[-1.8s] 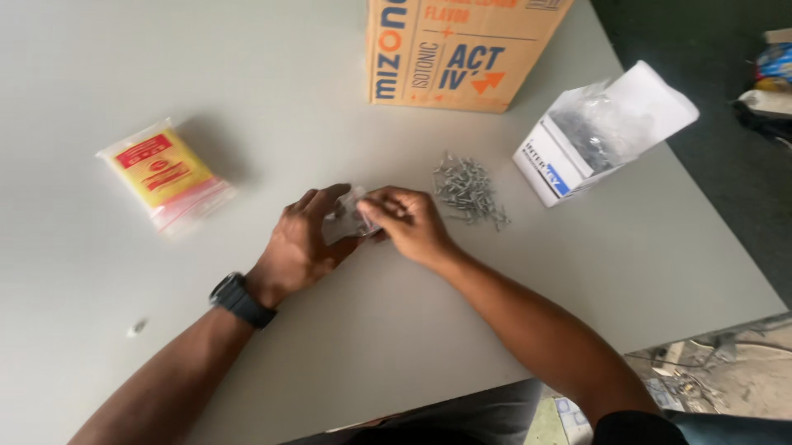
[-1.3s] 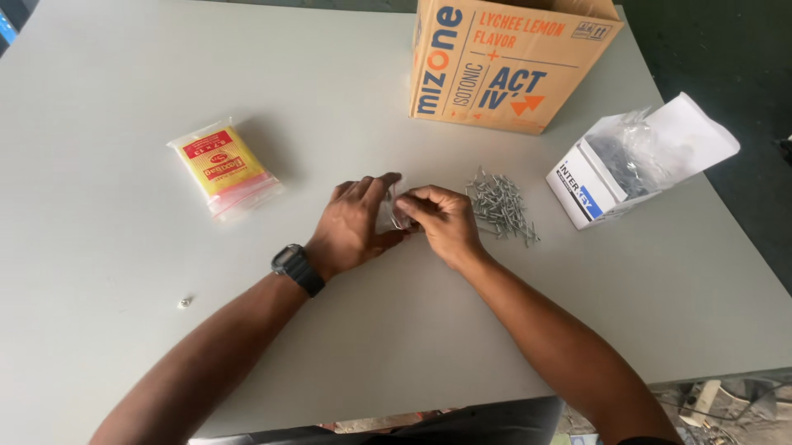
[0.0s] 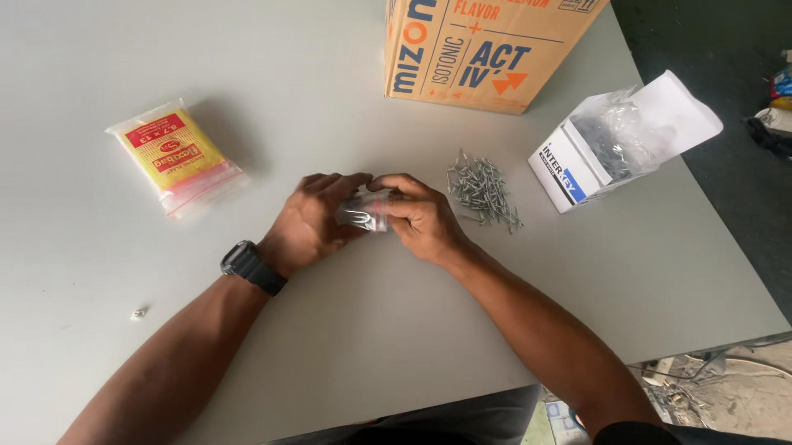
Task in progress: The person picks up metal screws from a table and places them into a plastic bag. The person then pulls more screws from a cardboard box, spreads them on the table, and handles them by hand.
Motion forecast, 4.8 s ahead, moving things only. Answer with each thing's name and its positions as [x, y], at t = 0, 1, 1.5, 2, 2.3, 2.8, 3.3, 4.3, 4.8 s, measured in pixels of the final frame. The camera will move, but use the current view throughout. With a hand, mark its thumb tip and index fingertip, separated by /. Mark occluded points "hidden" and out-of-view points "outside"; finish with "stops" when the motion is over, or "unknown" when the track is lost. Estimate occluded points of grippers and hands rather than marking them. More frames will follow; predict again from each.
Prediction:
small clear zip bag: [365, 211] [308, 182] stops
pile of metal screws: [480, 190] [468, 184] [463, 190] [461, 186] [448, 181] [438, 181] stops
left hand: [365, 226]/[364, 174] [338, 203]/[304, 151] stops
right hand: [386, 204]/[372, 206] [479, 182]/[466, 159] [388, 226]/[422, 172] [423, 205]/[463, 153] [434, 207]/[467, 155] [437, 206]/[443, 162] [429, 197]/[420, 194] [454, 193]/[436, 177] [430, 205]/[414, 196]

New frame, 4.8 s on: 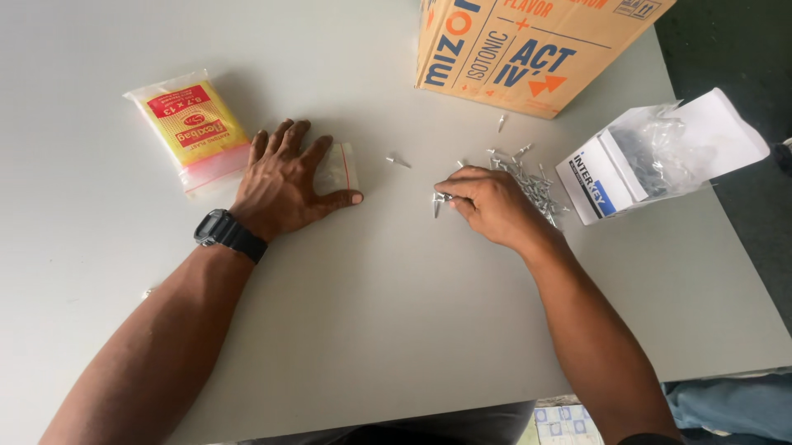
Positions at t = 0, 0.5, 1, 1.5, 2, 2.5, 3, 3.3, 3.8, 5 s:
small bunch of metal screws: [442, 200] [438, 202] [438, 199] [409, 164] [387, 148] stops
small bunch of metal screws: hidden hidden hidden hidden hidden hidden [477, 213] [454, 222] [461, 217] [453, 218]
right hand: [455, 204]/[438, 194] [454, 200]/[438, 182] [448, 203]/[435, 186] [414, 176]/[406, 158] [404, 149]/[396, 127] [485, 203]/[459, 191] [487, 218]/[465, 208] [463, 220]/[450, 218] [515, 239]/[514, 235] [453, 227]/[444, 207]

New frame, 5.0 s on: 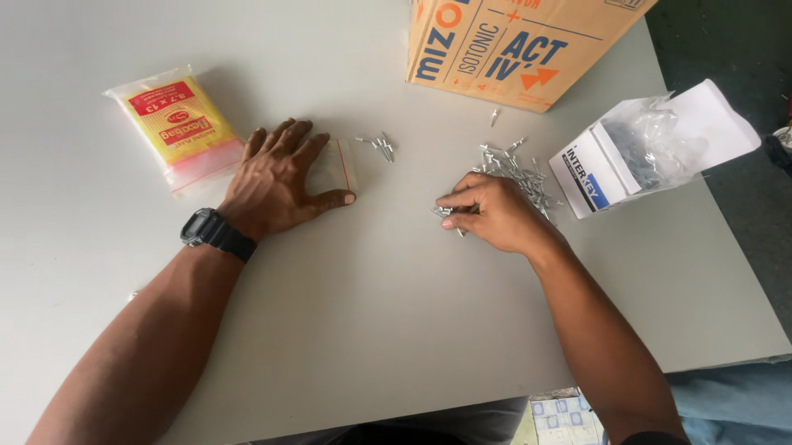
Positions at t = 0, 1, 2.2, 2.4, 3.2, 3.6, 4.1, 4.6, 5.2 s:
small bunch of metal screws: [447, 213] [373, 137] hidden hidden hidden hidden hidden hidden hidden
small bunch of metal screws: hidden hidden hidden hidden hidden hidden [488, 188] [474, 203] [471, 204]
right hand: [447, 221]/[438, 202] [377, 146]/[376, 125] [489, 188]/[480, 177] [490, 187]/[482, 178] [511, 187]/[506, 178] [488, 197]/[485, 189] [486, 192]/[485, 188] [475, 211]/[469, 207] [488, 204]/[467, 189]

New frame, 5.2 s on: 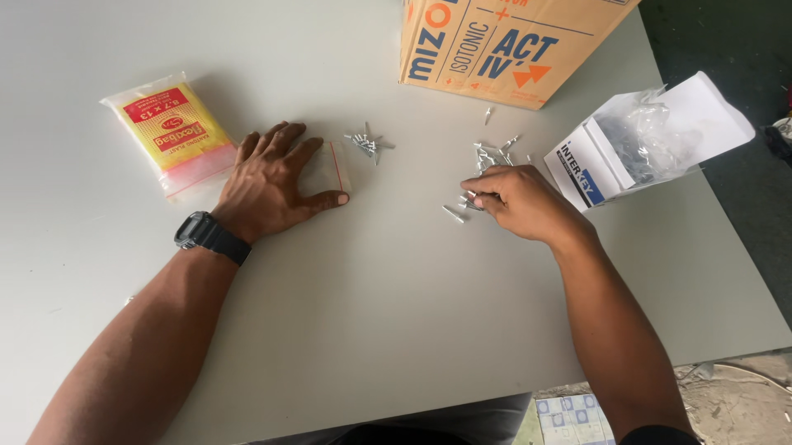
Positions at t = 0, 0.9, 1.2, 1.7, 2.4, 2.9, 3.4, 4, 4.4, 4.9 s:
small bunch of metal screws: [465, 203] [474, 209] [477, 211] [469, 208] [405, 179] [382, 148] hidden hidden hidden hidden
right hand: [482, 202]/[461, 188] [487, 202]/[486, 208] [500, 240]/[479, 213] [472, 216]/[472, 211] [405, 181]/[400, 172] [399, 139]/[401, 122] [502, 221]/[498, 221] [516, 225]/[510, 223] [482, 231]/[473, 223] [542, 239]/[535, 230]

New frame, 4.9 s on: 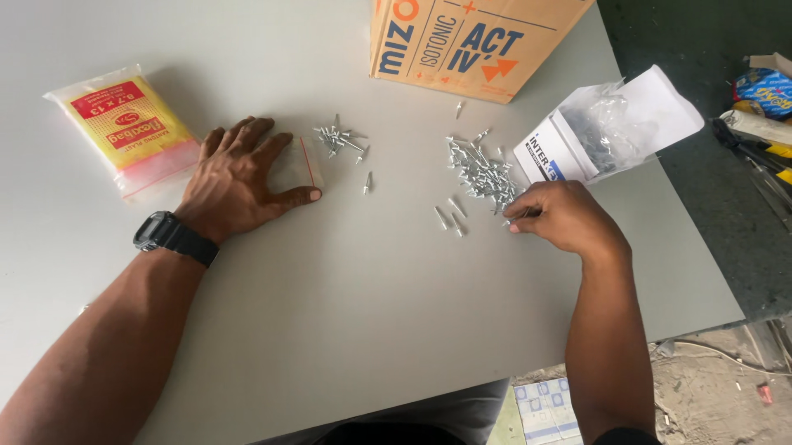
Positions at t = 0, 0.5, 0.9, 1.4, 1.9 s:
right hand: [514, 227]/[507, 220] [486, 232]/[485, 232] [494, 223]/[488, 209] [468, 235]/[459, 220] [483, 199]/[481, 190]

